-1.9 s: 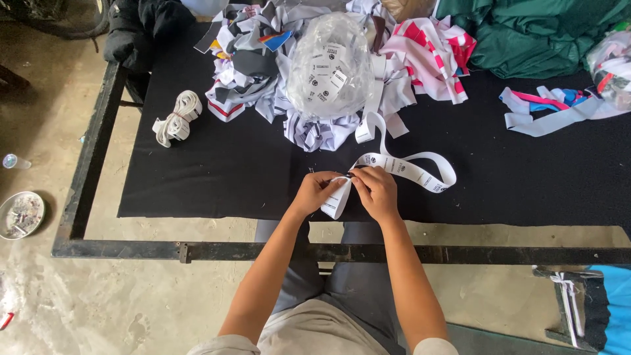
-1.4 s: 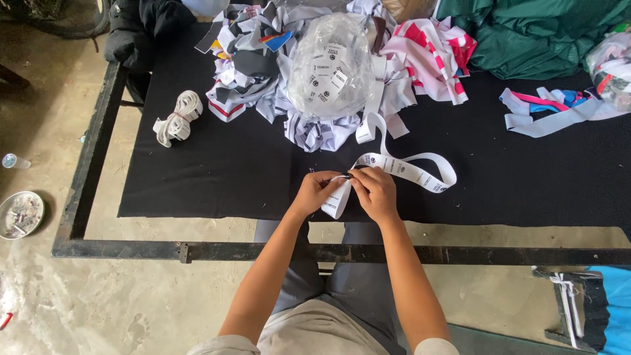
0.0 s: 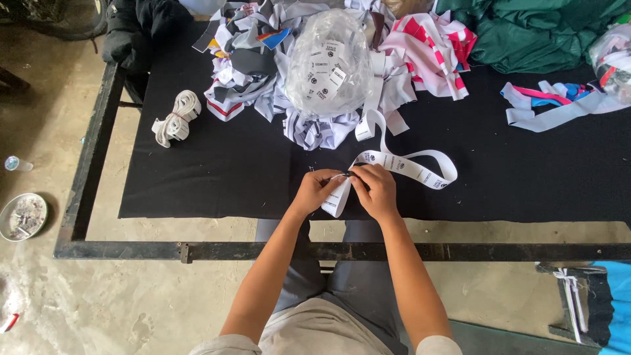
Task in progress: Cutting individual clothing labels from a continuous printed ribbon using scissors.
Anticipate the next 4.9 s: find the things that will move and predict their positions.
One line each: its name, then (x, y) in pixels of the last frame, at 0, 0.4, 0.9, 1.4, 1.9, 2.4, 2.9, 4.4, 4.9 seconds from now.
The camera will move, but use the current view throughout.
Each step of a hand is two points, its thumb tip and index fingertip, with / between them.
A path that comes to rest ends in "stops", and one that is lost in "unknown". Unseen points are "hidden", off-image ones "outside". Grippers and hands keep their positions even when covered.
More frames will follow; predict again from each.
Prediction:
white printed label ribbon: (396, 164) (396, 163) (396, 164) (395, 168) (389, 175) (382, 171) (379, 165) (389, 166) (390, 164)
small black thread snips: (348, 174) (348, 173) (350, 174) (361, 173) (342, 194) (361, 182) (377, 178) (359, 196) (353, 194)
left hand: (345, 180)/(347, 177) (345, 180)/(346, 177) (345, 180)/(346, 177) (342, 177)/(346, 175) (328, 164)/(331, 164) (303, 153)/(306, 153) (310, 156)/(309, 156) (329, 164)/(332, 162) (332, 164)/(330, 152)
right hand: (351, 175)/(349, 169) (349, 176)/(349, 170) (349, 174)/(349, 171) (360, 171)/(353, 166) (321, 210)/(328, 180) (351, 181)/(354, 177) (360, 171)/(363, 172) (347, 181)/(343, 168) (339, 186)/(343, 157)

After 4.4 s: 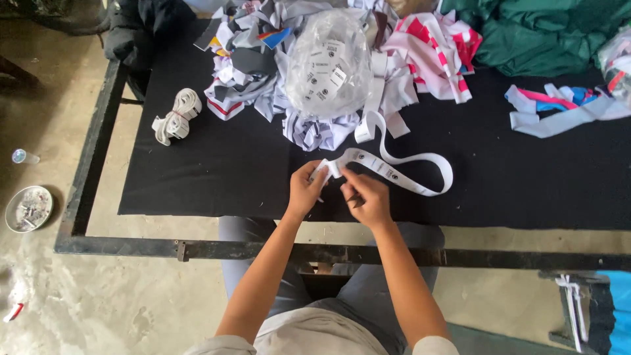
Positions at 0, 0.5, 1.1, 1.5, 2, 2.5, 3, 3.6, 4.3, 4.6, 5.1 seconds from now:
white printed label ribbon: (386, 171) (388, 168) (376, 151) (390, 171) stops
small black thread snips: (355, 200) (349, 197) (380, 182) (378, 183) (361, 171) (353, 179) (346, 180) stops
left hand: (327, 167)/(330, 164) (330, 167)/(328, 155) (334, 177)/(332, 159) (341, 188)/(341, 160) (329, 174)/(326, 152) (335, 181)/(332, 159) (338, 184)/(337, 161) stops
right hand: (343, 184)/(339, 172) (336, 189)/(340, 160) (371, 173)/(382, 149) (363, 177)/(361, 158) (359, 174)/(358, 167) (354, 172)/(352, 181) (348, 175)/(354, 188) stops

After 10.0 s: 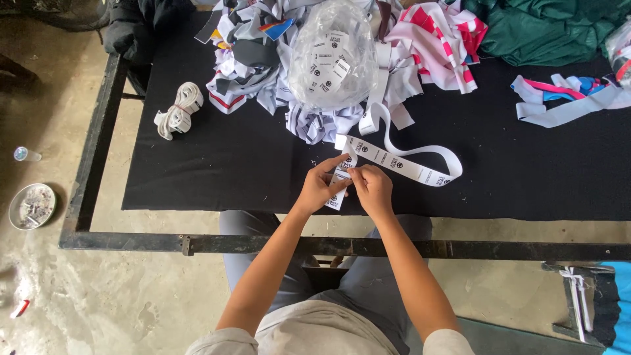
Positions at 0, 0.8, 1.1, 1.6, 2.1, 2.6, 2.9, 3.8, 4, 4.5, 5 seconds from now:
white printed label ribbon: (394, 163) (394, 163) (394, 163) (394, 163) (394, 163) (395, 163) (395, 163) (401, 165) (374, 155) (358, 147) (393, 160)
small black thread snips: (347, 172) (347, 171) (347, 171) (353, 171) (366, 174) (371, 170) (364, 175) (376, 160) (384, 122) (346, 43) (368, 85)
single white clothing label: hidden hidden hidden hidden hidden (343, 181) (337, 187) (345, 168) (353, 129) (322, 73) (329, 75)
left hand: (351, 183)/(349, 156) (351, 184)/(350, 156) (350, 184)/(349, 157) (346, 180)/(343, 151) (350, 183)/(346, 158) (345, 172)/(338, 149) (342, 171)/(337, 151) (333, 161)/(334, 154) (336, 166)/(339, 154) (338, 168)/(341, 154) (333, 159)/(335, 142)
right hand: (347, 168)/(354, 180) (348, 168)/(353, 179) (348, 168)/(353, 178) (362, 162)/(359, 180) (347, 174)/(352, 177) (351, 174)/(354, 172) (345, 178)/(350, 179) (358, 162)/(360, 162) (364, 123)/(368, 128) (338, 62)/(339, 66) (349, 87)/(359, 86)

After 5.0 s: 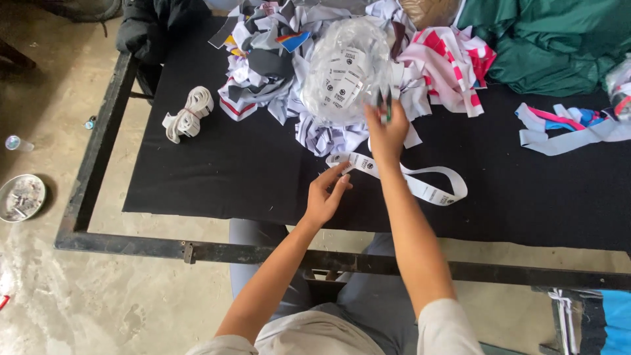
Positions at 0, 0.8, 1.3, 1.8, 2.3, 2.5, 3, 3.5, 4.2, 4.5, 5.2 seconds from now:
white printed label ribbon: (406, 181) (411, 185) (412, 191) (405, 196) stops
small black thread snips: (385, 106) (390, 179) (380, 184) (376, 185) (377, 185) (377, 184) (373, 179) (358, 187) stops
left hand: (347, 176)/(349, 160) (353, 183)/(343, 163) (357, 189)/(353, 173) (354, 186)/(346, 168) (358, 191)/(352, 180) (359, 189)/(353, 184) (349, 182)/(347, 182) stops
right hand: (366, 106)/(375, 105) (371, 175)/(373, 170) (363, 181)/(363, 174) (359, 184)/(359, 178) (360, 183)/(360, 178) (359, 182)/(360, 178) (377, 175)/(363, 174) (366, 176)/(358, 186) (361, 179)/(357, 186) stops

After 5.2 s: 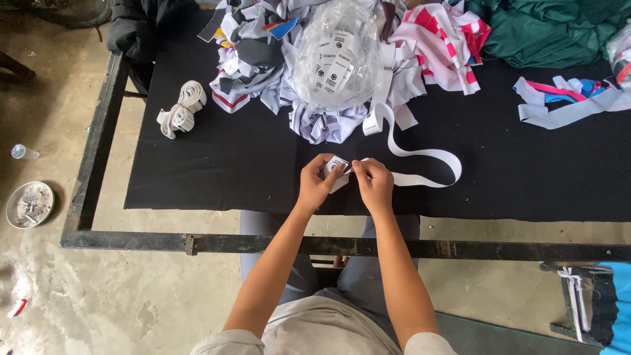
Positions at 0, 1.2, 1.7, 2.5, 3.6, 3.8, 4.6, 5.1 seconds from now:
small black thread snips: (349, 170) (348, 170) (348, 170) (350, 169) (348, 166) (348, 166) (356, 160) (363, 167)

